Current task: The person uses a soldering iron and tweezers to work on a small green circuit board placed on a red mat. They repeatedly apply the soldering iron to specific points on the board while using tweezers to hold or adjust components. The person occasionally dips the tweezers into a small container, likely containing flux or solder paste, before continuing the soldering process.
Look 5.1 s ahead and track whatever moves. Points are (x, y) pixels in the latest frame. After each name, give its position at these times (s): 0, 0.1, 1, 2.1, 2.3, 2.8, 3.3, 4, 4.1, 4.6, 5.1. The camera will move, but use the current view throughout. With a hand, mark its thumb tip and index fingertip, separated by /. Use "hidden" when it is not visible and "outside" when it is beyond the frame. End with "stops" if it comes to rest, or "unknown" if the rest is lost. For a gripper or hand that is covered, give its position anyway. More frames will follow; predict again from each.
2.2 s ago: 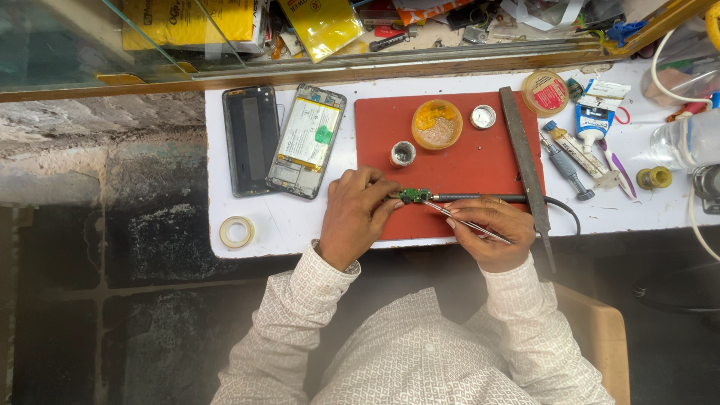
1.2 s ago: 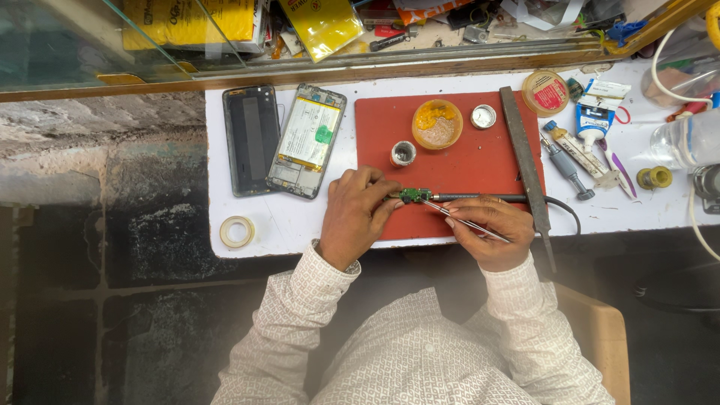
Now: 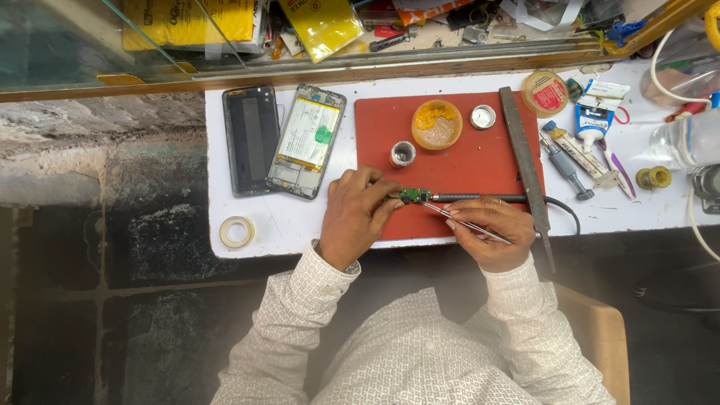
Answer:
metal tweezers: (468, 224) (468, 224) (465, 224) (475, 222) (477, 222) (470, 225) (476, 223) (486, 216) stops
right hand: (452, 219)/(454, 211) (451, 220)/(454, 211) (450, 220)/(452, 209) (459, 218)/(465, 208) (459, 217)/(465, 208) (453, 220)/(457, 213) (460, 219)/(466, 210) (470, 214)/(481, 206) stops

